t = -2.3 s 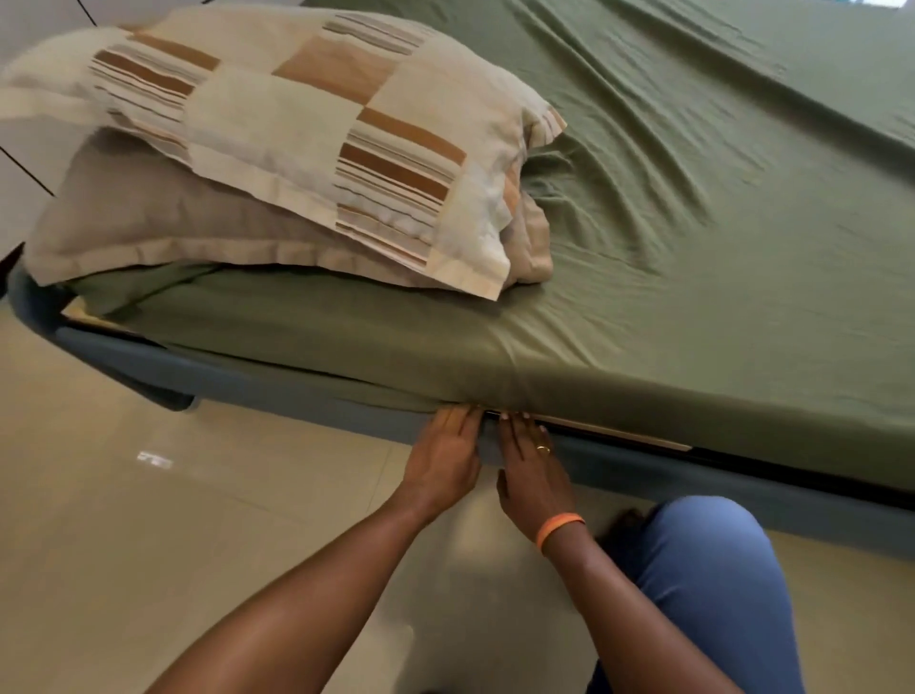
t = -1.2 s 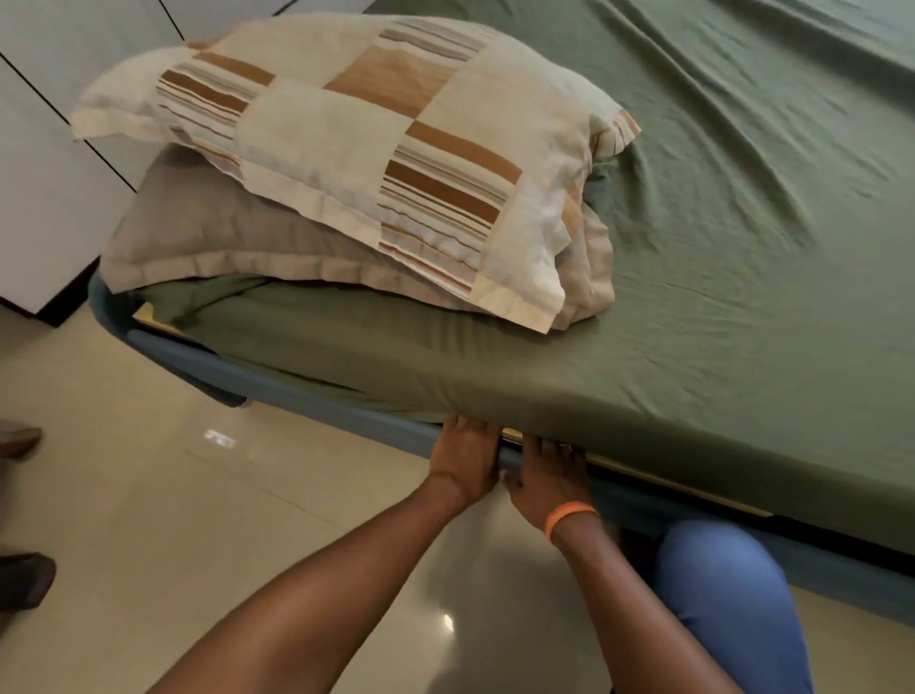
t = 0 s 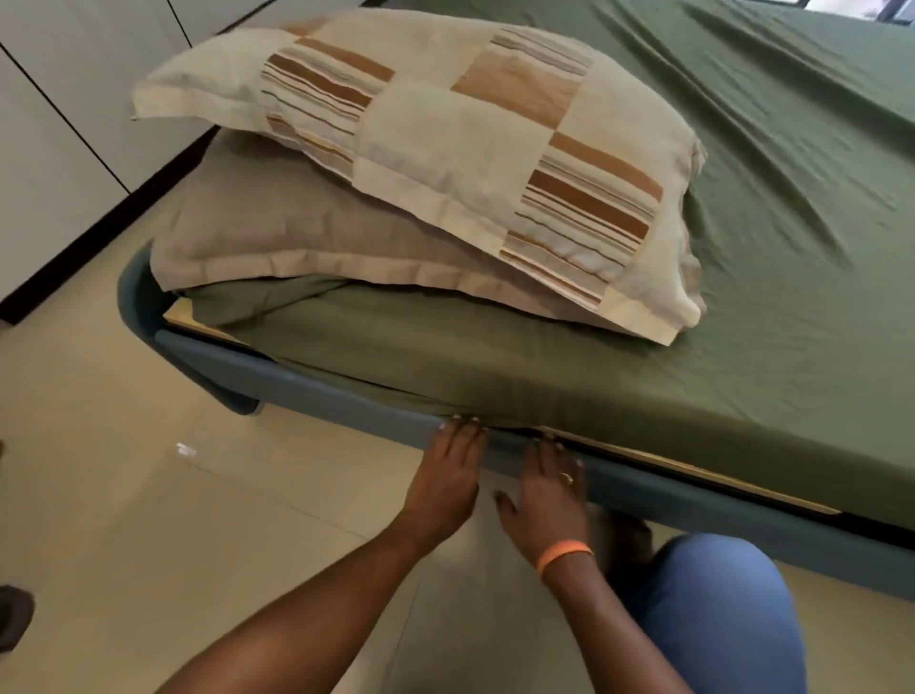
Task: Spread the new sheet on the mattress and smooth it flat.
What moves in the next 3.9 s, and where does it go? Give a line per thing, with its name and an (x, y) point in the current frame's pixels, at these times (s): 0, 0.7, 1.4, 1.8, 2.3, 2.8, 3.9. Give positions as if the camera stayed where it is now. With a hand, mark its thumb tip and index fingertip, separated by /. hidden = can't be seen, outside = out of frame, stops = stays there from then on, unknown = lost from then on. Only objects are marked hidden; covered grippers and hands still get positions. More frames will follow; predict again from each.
olive green bed sheet: (786, 272) (760, 283) (742, 258) (730, 281) (567, 374) (552, 369) (506, 359)
left hand: (458, 482)/(476, 436) (484, 453)/(480, 387) (410, 448)/(404, 397) (426, 434)/(421, 380) (375, 447)/(382, 391) (347, 429)/(345, 370) (291, 416)/(271, 342)
right hand: (497, 485)/(536, 436) (476, 449)/(502, 401) (480, 445)/(507, 406) (422, 436)/(426, 385) (412, 435)/(425, 380) (370, 441)/(370, 380) (332, 422)/(352, 368)

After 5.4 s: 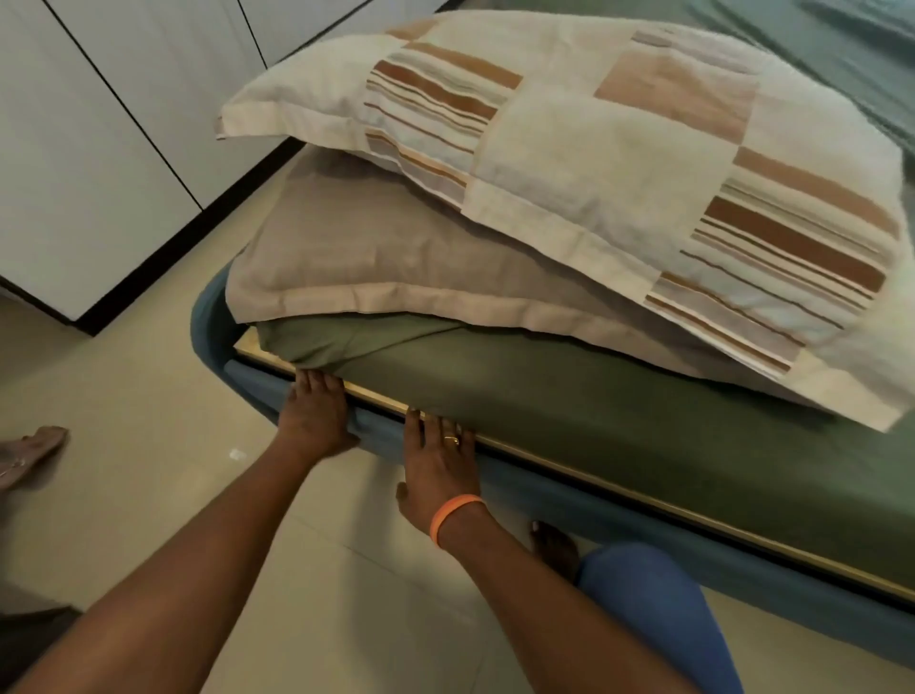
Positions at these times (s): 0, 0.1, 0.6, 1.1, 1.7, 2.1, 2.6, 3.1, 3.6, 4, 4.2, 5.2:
patchwork striped pillow: (593, 172) (593, 172) (593, 172) (614, 99) (871, 48) outside outside outside stops
plain beige pillow: (450, 272) (450, 272) (450, 272) (450, 272) (450, 272) (450, 272) (450, 272) (450, 272) (494, 246) (573, 179) (776, 122) outside
olive green bed sheet: (658, 429) (743, 164) stops
left hand: (359, 437)/(321, 373) (379, 439)/(355, 398) (599, 177)/(542, 227) (696, 120)/(640, 162) outside unknown
right hand: (405, 481)/(419, 411) (409, 462)/(416, 436) (700, 174)/(702, 190) (883, 89)/(907, 156) outside unknown

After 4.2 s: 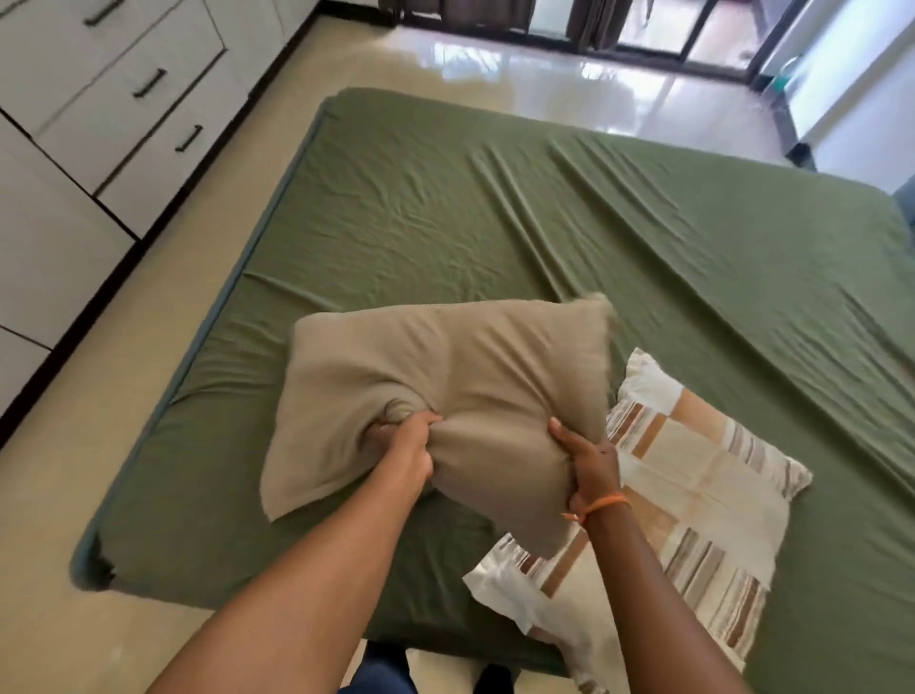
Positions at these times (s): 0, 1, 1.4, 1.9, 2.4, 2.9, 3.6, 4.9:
plain beige pillow: (450, 408) (672, 455) stops
olive green bed sheet: (586, 272) (586, 272) (586, 272) (586, 272) (586, 272) (399, 329) (382, 342) (407, 428)
left hand: (446, 414)/(397, 419) (402, 488)/(405, 480) (212, 472)/(216, 472) (100, 490)/(90, 504) (143, 391)/(167, 396) (192, 401)/(199, 400) (155, 415)/(163, 419) (188, 526)/(283, 543)
right hand: (546, 431)/(556, 416) (600, 559)/(618, 597) (339, 523)/(327, 538) (202, 571)/(179, 586) (190, 453)/(185, 462) (181, 430)/(183, 427) (167, 427)/(171, 437) (283, 643)/(272, 633)

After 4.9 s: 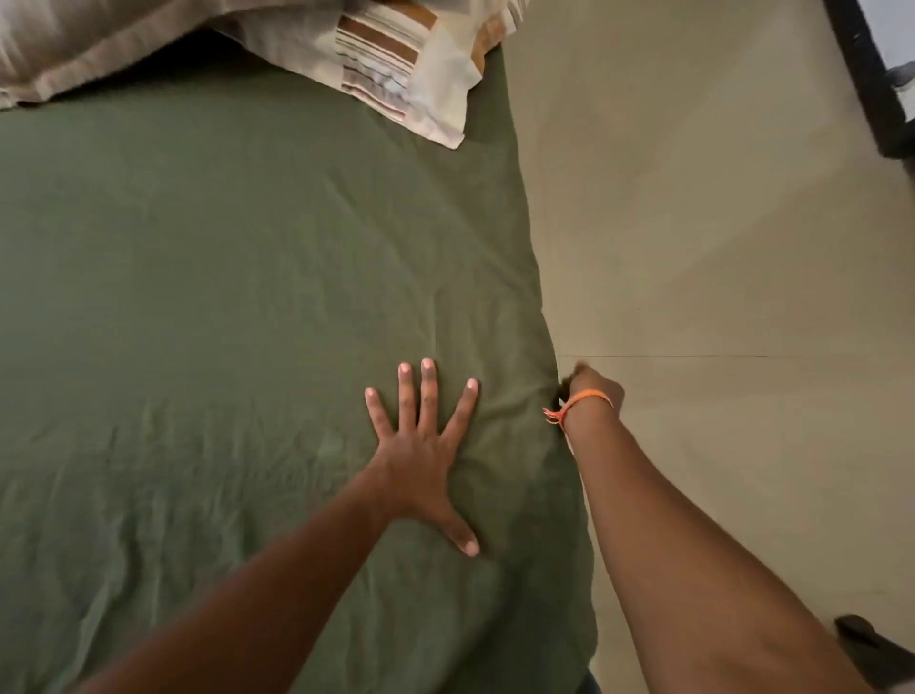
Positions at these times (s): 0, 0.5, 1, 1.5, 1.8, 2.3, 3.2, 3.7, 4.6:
olive green bed sheet: (272, 315) (273, 339) (285, 373) (254, 422) (227, 450) (256, 464) (295, 468) (281, 470) (259, 441)
left hand: (480, 549)/(465, 378) (538, 449)/(515, 448) (566, 464)/(518, 417) (569, 692)/(529, 637) outside outside (593, 683)/(590, 663) (565, 650)/(546, 580) outside
right hand: (569, 365)/(565, 381) (542, 340)/(492, 375) (520, 374)/(535, 342) (590, 594)/(590, 595) outside/(518, 639) outside/(535, 658) (571, 576)/(558, 567) (568, 514)/(516, 539) (577, 620)/(549, 614)

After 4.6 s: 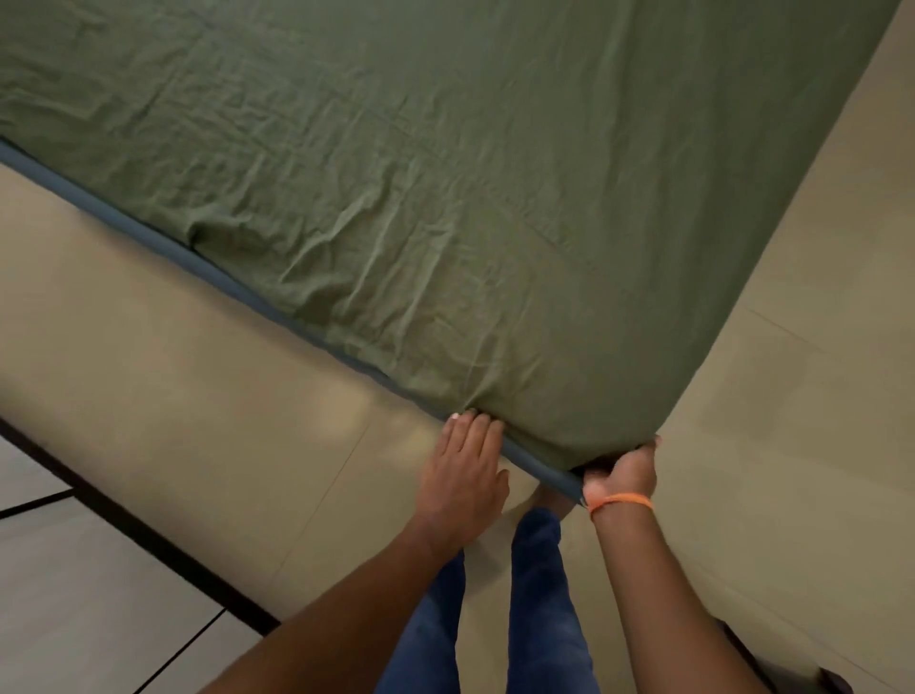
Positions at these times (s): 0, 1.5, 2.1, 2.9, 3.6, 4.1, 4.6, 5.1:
olive green bed sheet: (486, 172) (419, 144) (324, 73) (279, 54) (168, 30) (148, 6) (239, 41) (297, 73)
left hand: (503, 476)/(495, 428) (385, 424)/(386, 358) (279, 337)/(294, 322) (248, 323)/(266, 294) (167, 278)/(175, 254) (93, 109)/(109, 94) (207, 279)/(230, 241) (274, 290)/(280, 287)
right hand: (657, 434)/(625, 428) (408, 436)/(422, 393) (331, 389)/(348, 388) (254, 339)/(296, 317) (165, 280)/(213, 265) (158, 153)/(234, 140) (264, 139)/(315, 126) (299, 302)/(333, 297)

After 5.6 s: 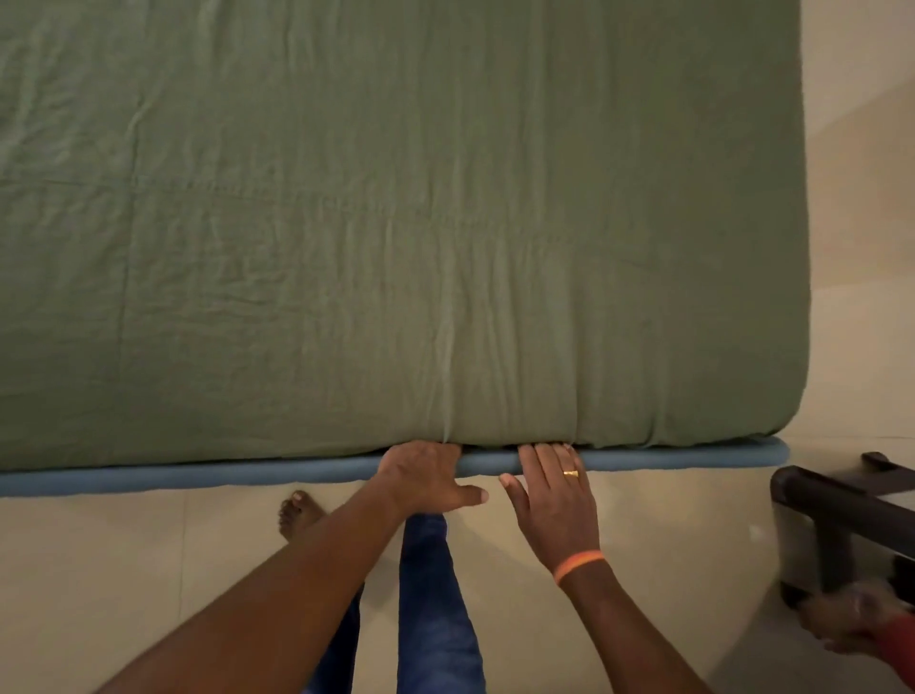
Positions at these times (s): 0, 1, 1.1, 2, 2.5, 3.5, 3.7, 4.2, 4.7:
olive green bed sheet: (400, 222) (410, 181) (425, 175) (586, 202) (600, 202) (549, 150) stops
left hand: (482, 494)/(451, 457) (480, 506)/(471, 466) (481, 516)/(472, 463) (739, 418)/(701, 358) (769, 394)/(761, 339) (758, 432)/(775, 391) (697, 430)/(696, 401) outside outside
right hand: (512, 470)/(527, 460) (510, 486)/(530, 463) (505, 481)/(527, 459) (761, 371)/(780, 329) (817, 335)/(755, 338) (838, 417)/(814, 440) (792, 414)/(788, 437) (281, 466)/(270, 515) outside

